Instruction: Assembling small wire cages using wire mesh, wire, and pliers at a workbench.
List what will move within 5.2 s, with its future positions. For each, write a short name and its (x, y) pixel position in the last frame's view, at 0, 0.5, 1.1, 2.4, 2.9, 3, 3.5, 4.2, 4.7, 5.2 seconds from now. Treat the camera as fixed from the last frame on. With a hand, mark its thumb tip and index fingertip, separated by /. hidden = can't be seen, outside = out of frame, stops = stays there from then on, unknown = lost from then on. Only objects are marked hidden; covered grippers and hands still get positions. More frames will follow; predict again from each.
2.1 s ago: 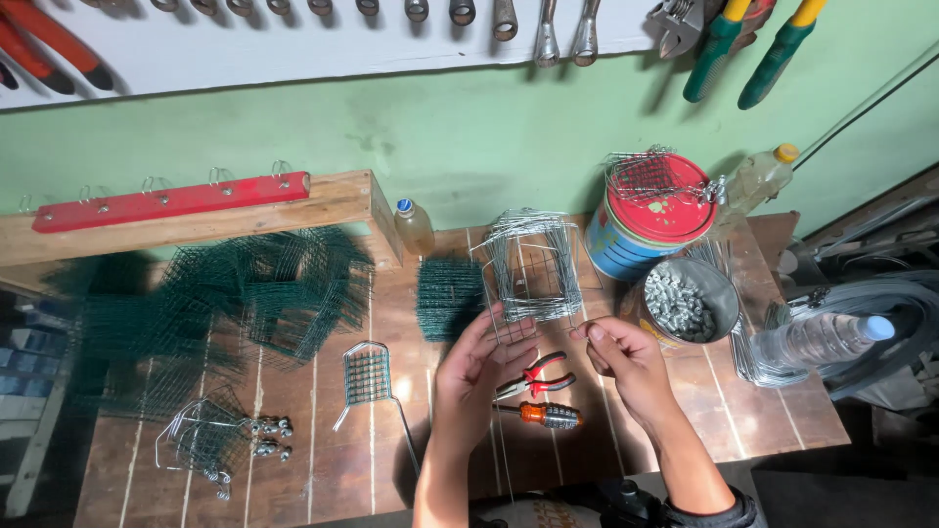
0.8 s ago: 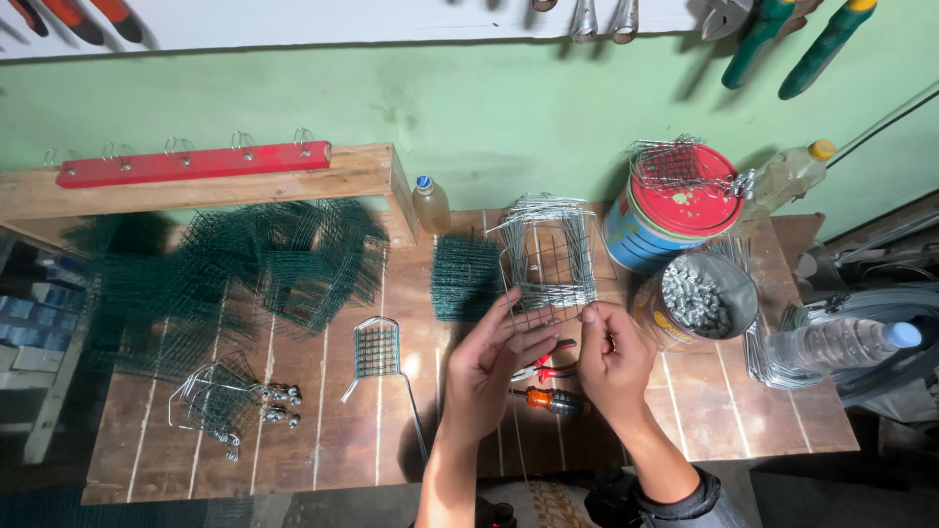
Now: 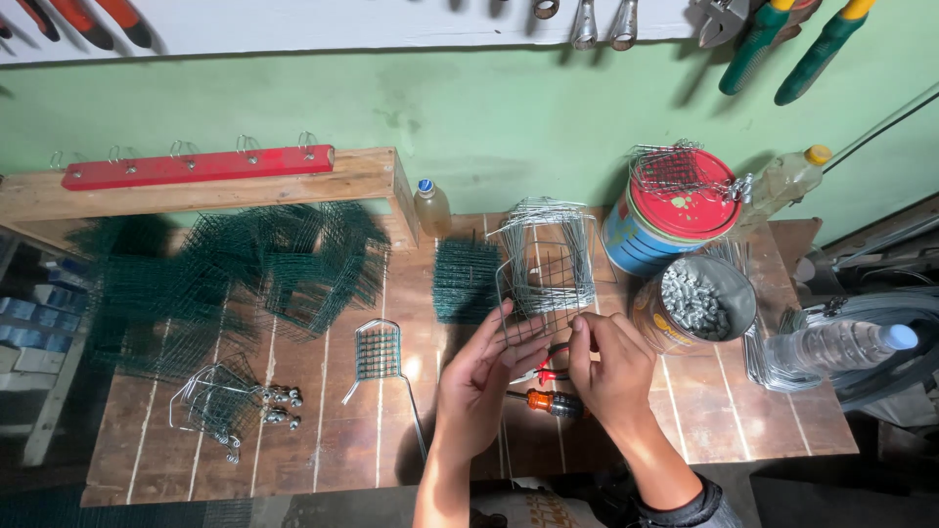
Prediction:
green wire mesh square: (540, 299) (538, 304) (528, 313) (545, 273) (545, 270) (546, 272) (559, 263) (565, 269) (577, 273) (571, 281)
bent silver wire frame: (537, 301) (535, 306) (527, 313) (535, 276) (536, 274) (536, 276) (547, 272) (553, 275) (568, 279) (559, 285)
left hand: (509, 352)/(506, 301) (509, 358)/(499, 303) (495, 366)/(484, 313) (484, 332)/(482, 323) (480, 327)/(479, 316) (480, 332)/(488, 329) (488, 324)/(477, 304) (491, 329)/(495, 314) (492, 346)/(502, 329) (500, 338)/(509, 332)
right hand: (577, 320)/(578, 324) (596, 328)/(582, 337) (580, 329)/(576, 339) (579, 312)/(570, 309) (577, 311)/(569, 311) (579, 307)/(567, 310) (590, 302)/(578, 300) (601, 309)/(589, 312) (604, 312)/(591, 316) (603, 319)/(591, 323)

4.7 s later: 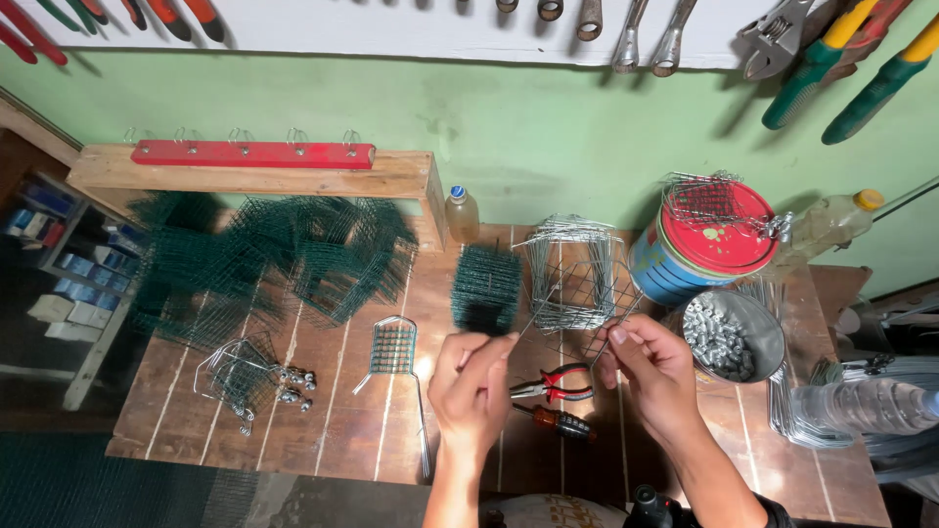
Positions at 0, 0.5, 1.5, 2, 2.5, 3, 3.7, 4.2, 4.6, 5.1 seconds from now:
green wire mesh square: (594, 292) (586, 299) (570, 320) (566, 332) (567, 325) (548, 338) (549, 342) (551, 332) (550, 316) (534, 318)
bent silver wire frame: (582, 296) (575, 302) (562, 320) (563, 331) (563, 312) (548, 325) (549, 330) (553, 322) (552, 307) (539, 307)
left hand: (498, 352)/(509, 335) (509, 346)/(519, 342) (510, 342)/(506, 343) (506, 350)/(504, 349) (486, 390)/(483, 382) (569, 377)/(567, 344) (588, 376)/(580, 355) (586, 363)/(580, 348) (581, 350)/(581, 334) (570, 347)/(561, 326)
right hand: (617, 335)/(604, 337) (615, 342)/(603, 345) (592, 360)/(589, 363) (609, 349)/(607, 350) (627, 332)/(622, 328) (600, 349)/(596, 347) (610, 343)/(596, 338) (611, 332)/(592, 326) (617, 342)/(603, 313) (602, 334)/(593, 315)

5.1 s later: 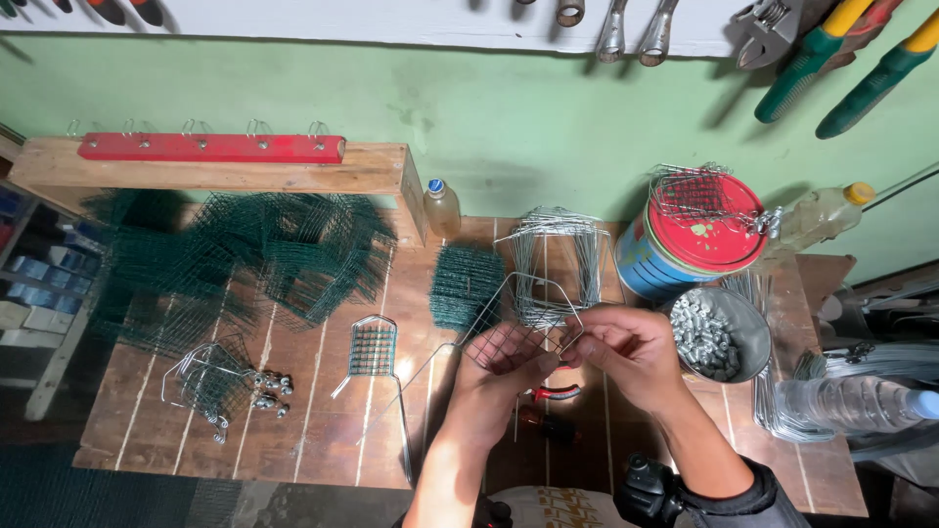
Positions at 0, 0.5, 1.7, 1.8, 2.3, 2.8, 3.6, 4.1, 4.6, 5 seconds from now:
green wire mesh square: (514, 330) (514, 338) (515, 353) (516, 355) (520, 360) (520, 363) (534, 359) (537, 364) (551, 368) (558, 377)
bent silver wire frame: (518, 318) (519, 326) (519, 341) (521, 343) (522, 348) (524, 349) (538, 348) (541, 352) (551, 358) (558, 371)
left hand: (549, 363)/(540, 340) (551, 369)/(551, 347) (551, 391)/(548, 379) (555, 393)/(550, 384) (551, 396)/(550, 384) (548, 391)/(550, 381) (576, 386)/(576, 374) (580, 390)/(578, 380) (534, 349)/(552, 353) (542, 352)/(558, 355)
right hand: (583, 345)/(574, 325) (582, 337)/(579, 327) (589, 373)/(579, 356) (586, 375)/(578, 358) (588, 378)/(578, 369) (586, 376)/(576, 370) (597, 367)/(596, 366) (608, 369)/(599, 368) (610, 366)/(612, 369) (611, 393)/(613, 393)

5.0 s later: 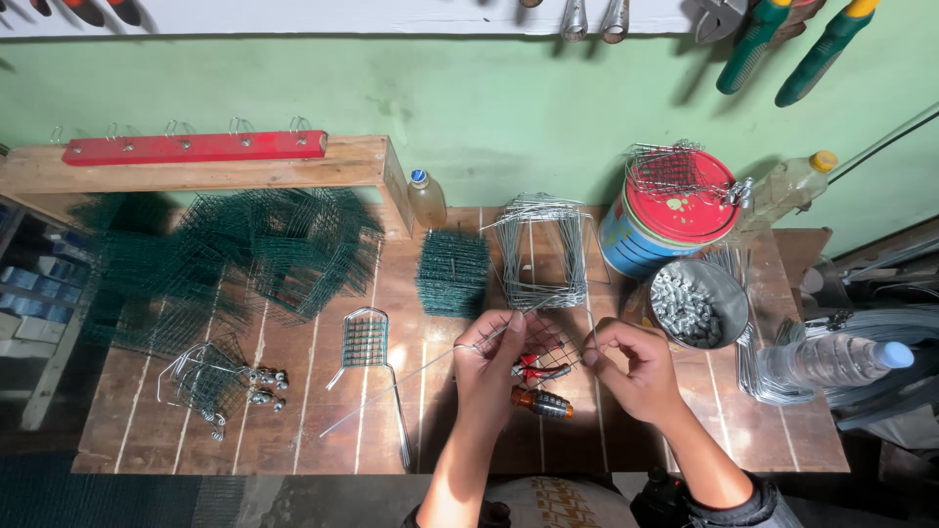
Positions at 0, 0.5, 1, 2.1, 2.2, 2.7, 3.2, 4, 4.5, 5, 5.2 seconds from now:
green wire mesh square: (537, 343) (557, 375) (558, 369) (550, 372) (551, 373) (550, 377) (549, 382) (539, 373) stops
bent silver wire frame: (537, 337) (556, 371) (556, 368) (550, 375) (551, 376) (550, 379) (549, 383) (549, 373) stops
left hand: (519, 318)/(535, 320) (554, 342)/(562, 340) (535, 327)/(540, 340) (545, 335)/(540, 352) (543, 336)/(538, 353) (545, 337)/(540, 354) (547, 341)/(540, 354) (497, 345)/(499, 316) (508, 422)/(507, 360) (519, 424)/(536, 383) (525, 427)/(543, 386)
right hand: (590, 356)/(592, 356) (586, 339)/(585, 330) (585, 338)/(584, 331) (583, 345)/(584, 349) (580, 351)/(585, 345) (587, 345)/(607, 338) (579, 364)/(589, 365) (585, 346)/(600, 349) (578, 325)/(593, 329) (573, 325)/(582, 321) (568, 322)/(580, 320)

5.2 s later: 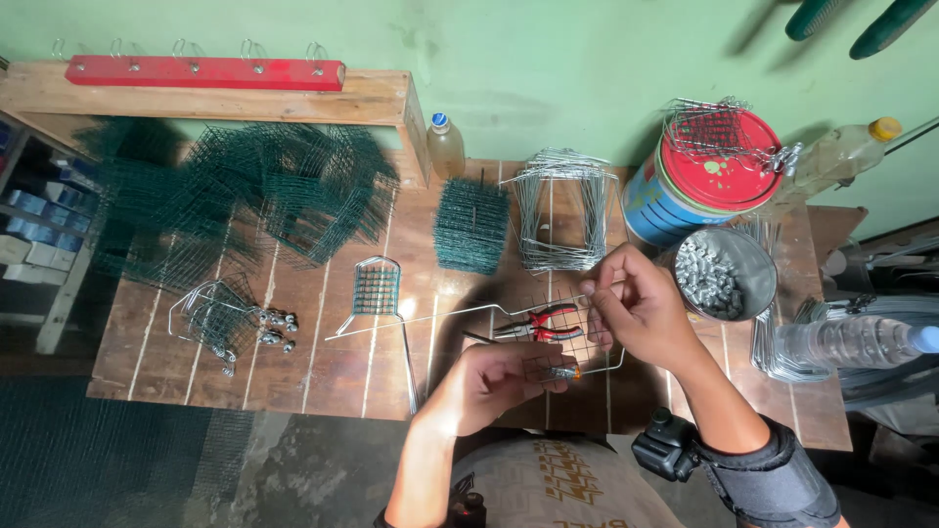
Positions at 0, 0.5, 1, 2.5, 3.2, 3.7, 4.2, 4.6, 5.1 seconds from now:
left hand: (537, 392)/(560, 351) (536, 378)/(550, 314) (527, 379)/(528, 291) (519, 304)/(517, 295) (525, 293)/(518, 287) (527, 298)/(495, 246) (533, 308)/(508, 255) (531, 310)/(510, 263) (524, 310)/(514, 294)
right hand: (591, 287)/(605, 286) (590, 276)/(598, 277) (583, 278)/(592, 285) (565, 297)/(555, 283) (571, 287)/(551, 281) (560, 308)/(552, 286) (566, 307)/(559, 303) (555, 314)/(579, 305) (556, 315)/(567, 290)

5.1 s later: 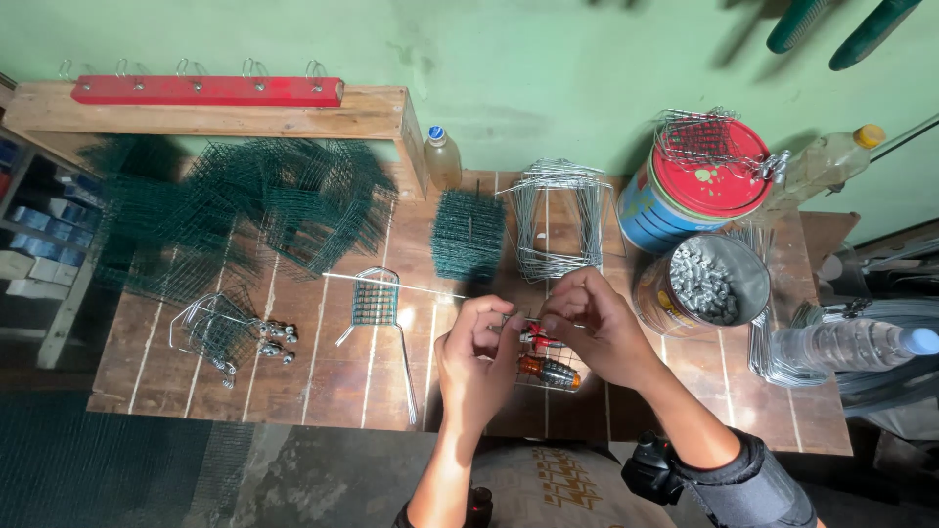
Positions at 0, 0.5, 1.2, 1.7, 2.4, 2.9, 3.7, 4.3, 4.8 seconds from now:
green wire mesh square: (546, 353) (558, 339) (551, 334) (467, 286) (408, 268) (369, 257) (415, 274) (426, 285) (368, 283)
bent silver wire frame: (547, 352) (561, 336) (555, 331) (467, 279) (413, 267) (377, 259) (422, 269) (434, 279) (378, 282)
red and black needle-nose pliers: (538, 337) (538, 337) (538, 337) (524, 337) (529, 342) (502, 323) (502, 265) (514, 280) (497, 340)
left hand: (515, 321)/(505, 305) (517, 369)/(532, 329) (522, 379)/(532, 313) (462, 345)/(431, 274) (428, 334)/(380, 274) (383, 322)/(344, 273) (417, 341)/(401, 310) (440, 352)/(435, 327) (396, 335)/(382, 308)
right hand: (548, 325)/(558, 300) (563, 306)/(577, 284) (612, 252)/(589, 248) (543, 389)/(542, 363) (554, 355)/(536, 328) (505, 346)/(507, 335) (471, 329)/(471, 293) (477, 336)/(517, 346) (499, 367)/(492, 360)

